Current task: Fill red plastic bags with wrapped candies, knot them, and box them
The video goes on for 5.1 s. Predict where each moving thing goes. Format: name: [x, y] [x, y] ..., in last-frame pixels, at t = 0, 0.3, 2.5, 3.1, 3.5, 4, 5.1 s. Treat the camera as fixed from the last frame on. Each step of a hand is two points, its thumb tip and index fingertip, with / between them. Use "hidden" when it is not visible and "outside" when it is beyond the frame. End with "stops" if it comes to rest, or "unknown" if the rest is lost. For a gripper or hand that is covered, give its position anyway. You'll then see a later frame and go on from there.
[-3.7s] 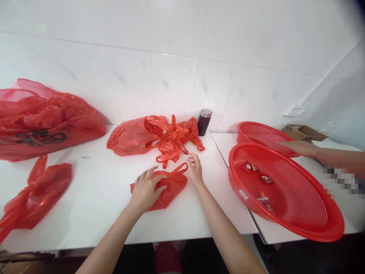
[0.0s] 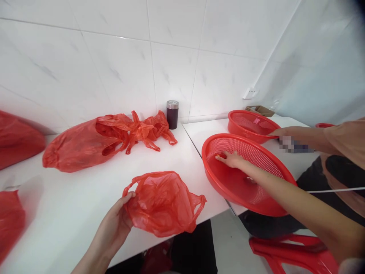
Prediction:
red plastic bag: [163, 202] [163, 205] [147, 201] [121, 209] [95, 214] [77, 229] [115, 215]
handful of wrapped candies: [222, 158] [218, 153] [151, 192] [127, 196] hidden hidden hidden
handful of wrapped candies: [250, 180] [250, 180] [199, 150] [134, 201] hidden hidden hidden
left hand: [134, 196]/[136, 193] [132, 195]/[134, 200] [102, 205]/[109, 192] [45, 207]/[57, 207] [3, 199]/[27, 184] [103, 158]/[119, 172] [97, 187]/[107, 196]
right hand: [216, 156]/[224, 153] [216, 155]/[215, 153] [200, 152]/[196, 147] [191, 182]/[198, 186] [154, 126]/[162, 123] [57, 158]/[64, 143] [141, 166]/[146, 175]

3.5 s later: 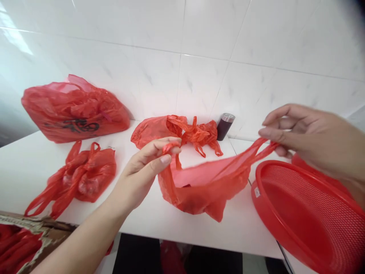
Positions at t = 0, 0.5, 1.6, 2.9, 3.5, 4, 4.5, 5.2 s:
red plastic bag: [201, 189] hidden [193, 199] [183, 191] [192, 192] [187, 201] [192, 197] [66, 144]
left hand: [170, 156]/[178, 151] [209, 149]/[206, 163] [175, 168]/[176, 178] [164, 178]/[165, 179] [176, 181]/[176, 174] [174, 187]/[172, 189] [170, 188]/[166, 196] [50, 130]/[40, 129]
right hand: [251, 135]/[254, 134] [198, 140]/[198, 131] [210, 165]/[210, 174] [197, 177]/[197, 179] [201, 171]/[196, 167] [195, 167]/[197, 177] [209, 162]/[208, 166] [211, 165]/[211, 165]

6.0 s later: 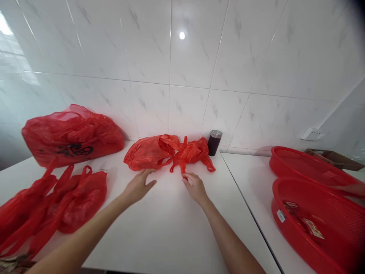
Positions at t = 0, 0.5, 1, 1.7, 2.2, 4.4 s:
red plastic bag: [186, 156] [204, 194] [194, 214] [191, 207] [179, 201] outside
handful of wrapped candies: [308, 224] [308, 224] [308, 224] [308, 224] [308, 224] [252, 206]
left hand: [155, 179]/[155, 171] [173, 200]/[182, 196] [181, 218]/[188, 200] [174, 214]/[176, 217] [160, 201]/[160, 192] [166, 253]/[175, 224]
right hand: [185, 179]/[182, 177] [241, 194]/[242, 193] [204, 216]/[195, 209] [194, 214]/[190, 210] [212, 202]/[211, 205] [256, 225]/[248, 208]

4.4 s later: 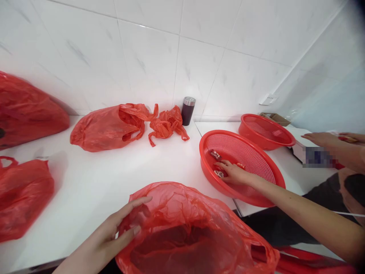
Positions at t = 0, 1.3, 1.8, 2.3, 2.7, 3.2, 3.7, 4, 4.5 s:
red plastic bag: [188, 232] [167, 184] [167, 183] [166, 182] [163, 190] [163, 191] [160, 188] [163, 188] [160, 196]
red plastic colander basket: [242, 167] [242, 167] [242, 167] [242, 167] [242, 167] [235, 164] [232, 147] [268, 136] [268, 136]
handful of wrapped candies: [218, 165] [165, 189] [167, 187] [167, 187] [167, 189] [167, 187] [166, 188] [168, 192] hidden
small bunch of wrapped candies: [241, 165] hidden hidden [214, 143] [166, 180] [159, 194] [159, 199] [159, 202] hidden
left hand: [138, 226]/[147, 198] [135, 201]/[133, 175] [133, 197]/[124, 174] [134, 197]/[130, 186] [146, 199]/[143, 183] [127, 192]/[122, 189] [121, 192]/[115, 179] [127, 205]/[123, 185] [74, 149]/[84, 138]
right hand: [220, 178]/[215, 167] [223, 154]/[230, 148] unknown

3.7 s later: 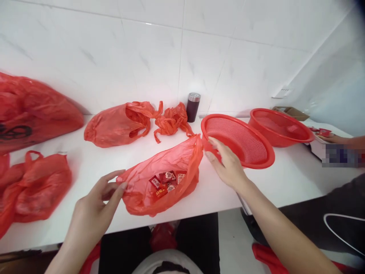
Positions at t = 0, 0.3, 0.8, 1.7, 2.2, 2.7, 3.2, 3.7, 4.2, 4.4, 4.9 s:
red plastic bag: [163, 181] [165, 181] [157, 188] [156, 196] [136, 196] [134, 196] [151, 195] [149, 191] [151, 187] [153, 183] [153, 178]
red plastic colander basket: [237, 142] [279, 127] stops
left hand: [126, 183]/[121, 171] [132, 195]/[128, 177] [78, 139]/[89, 131] [148, 158]/[153, 142] [159, 170]/[150, 173] [142, 158]/[147, 166] [137, 170]/[147, 163] [112, 186]/[121, 192] [137, 171]/[140, 174] [134, 169]/[137, 172] [128, 175]/[131, 176]
right hand: [207, 154]/[207, 138] [195, 143]/[196, 129] [222, 108]/[222, 97] [127, 123]/[138, 128] [115, 145]/[120, 143] [145, 170]/[143, 162] [148, 162]/[142, 162] [180, 159]/[181, 167] [162, 165]/[161, 167] [168, 162]/[167, 166] [180, 158]/[177, 160]

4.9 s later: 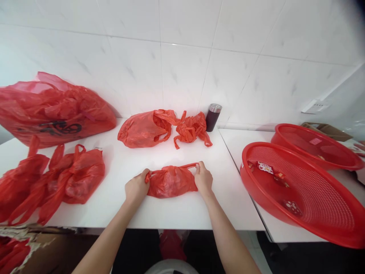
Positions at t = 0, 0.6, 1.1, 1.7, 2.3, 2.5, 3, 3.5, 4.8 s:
red plastic bag: [172, 182] [170, 185] [106, 173] stops
red plastic bag: hidden [187, 130] [187, 130] [185, 131] [184, 184] [185, 180] [186, 190] [189, 185] [206, 225]
red plastic colander basket: [300, 193] [300, 193] [300, 193] [300, 193] [300, 193] [300, 193] [300, 193] [300, 193] [255, 165]
handful of wrapped candies: [267, 170] [267, 170] [267, 170] [267, 170] [267, 170] [267, 170] [267, 170] [267, 170] [232, 153]
left hand: [150, 175]/[152, 176] [166, 173]/[167, 172] [134, 167]/[133, 162] [175, 178]/[176, 173] [181, 180]/[181, 189] [170, 173]/[164, 188] [173, 173]/[164, 184] [155, 185]/[165, 177] [180, 191]/[181, 193]
right hand: [198, 166]/[195, 167] [203, 165]/[201, 163] [193, 143]/[191, 139] [187, 142]/[184, 137] [186, 190]/[179, 188] [225, 172]/[227, 169] [209, 187]/[208, 183] [234, 194]/[216, 177] [227, 159]/[227, 150]

